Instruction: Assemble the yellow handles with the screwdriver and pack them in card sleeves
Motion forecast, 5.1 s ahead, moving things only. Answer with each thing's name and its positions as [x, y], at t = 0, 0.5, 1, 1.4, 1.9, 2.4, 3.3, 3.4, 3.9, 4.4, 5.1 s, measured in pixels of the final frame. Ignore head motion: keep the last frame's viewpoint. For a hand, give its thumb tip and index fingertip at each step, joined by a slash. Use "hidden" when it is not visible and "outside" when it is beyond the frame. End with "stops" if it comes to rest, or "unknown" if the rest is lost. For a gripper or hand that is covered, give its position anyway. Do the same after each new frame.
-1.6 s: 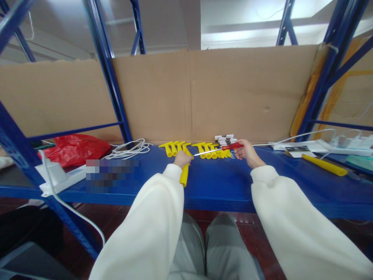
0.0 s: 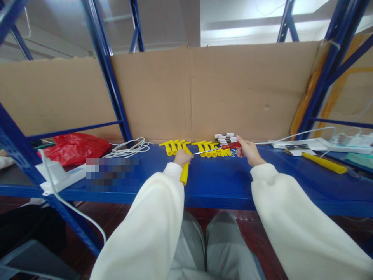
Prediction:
right hand: [232, 134]/[239, 145] [236, 130]/[234, 142] [234, 134]/[236, 141] [231, 135]/[236, 141] [233, 135]/[235, 141] [231, 136]/[236, 146] [234, 140]/[234, 144] [235, 141]/[234, 144] [233, 139]/[233, 142] [231, 139]/[233, 144] [234, 142]/[233, 145]

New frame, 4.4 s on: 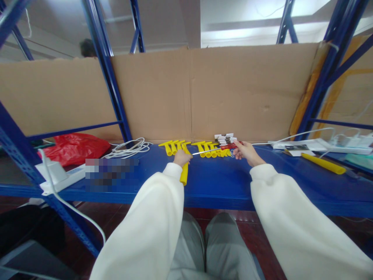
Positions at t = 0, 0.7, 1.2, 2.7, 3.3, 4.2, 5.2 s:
red-handled screwdriver: [220, 149] [220, 150] [220, 148] [220, 147] [220, 149] [230, 155] [236, 159]
right hand: [231, 140]/[233, 145] [234, 142]/[233, 146] [232, 137]/[235, 142] [232, 137]/[237, 144] [234, 140]/[237, 145] [247, 149]/[245, 151] [254, 153]/[256, 156]

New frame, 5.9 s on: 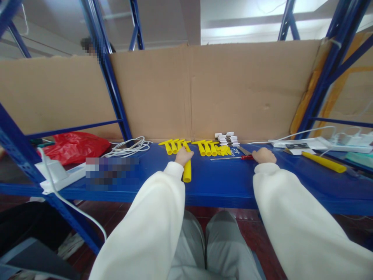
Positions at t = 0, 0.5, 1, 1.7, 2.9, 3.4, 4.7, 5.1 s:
yellow scraper handle: [188, 165] [190, 162] [197, 155] stops
left hand: [192, 153]/[190, 150] [199, 152]/[196, 139] [202, 158]/[207, 149] [201, 158]/[207, 151] [203, 157]/[210, 153] [203, 158]/[210, 154] stops
right hand: [254, 152]/[258, 153] [252, 149]/[254, 151] [239, 151]/[238, 155] [225, 151]/[226, 156] [239, 152]/[234, 152] [236, 154]/[232, 156] [232, 152]/[232, 153] [215, 155]/[215, 157]

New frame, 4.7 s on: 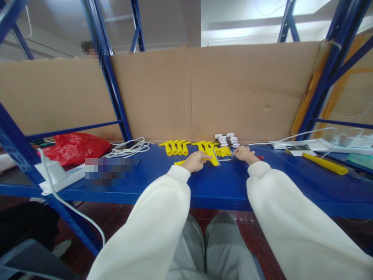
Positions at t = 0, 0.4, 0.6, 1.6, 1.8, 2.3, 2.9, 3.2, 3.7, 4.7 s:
right hand: [233, 153]/[232, 154] [215, 156]/[215, 158] [215, 157]/[214, 159] [214, 153]/[213, 151] [215, 151]/[215, 151] [220, 150]/[216, 149] [244, 154]/[237, 153] [241, 153]/[237, 154] [237, 153]/[235, 155] [236, 153]/[233, 155]

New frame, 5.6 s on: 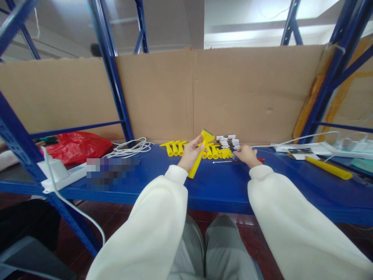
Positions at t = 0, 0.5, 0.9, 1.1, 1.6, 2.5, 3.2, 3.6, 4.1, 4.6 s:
yellow scraper handle: [200, 153] [203, 166] stops
left hand: [206, 144]/[205, 135] [210, 158]/[210, 151] [211, 160]/[211, 153] [212, 161]/[212, 153] [213, 162]/[213, 155] [214, 163]/[212, 158] [213, 163]/[213, 158] stops
right hand: [235, 152]/[235, 155] [219, 148]/[219, 149] [215, 149]/[216, 152] [214, 149]/[215, 152] [213, 151]/[214, 153] [212, 154]/[211, 157] [212, 154]/[213, 155] [213, 154]/[214, 156] [212, 153]/[214, 152] [211, 155]/[214, 155]

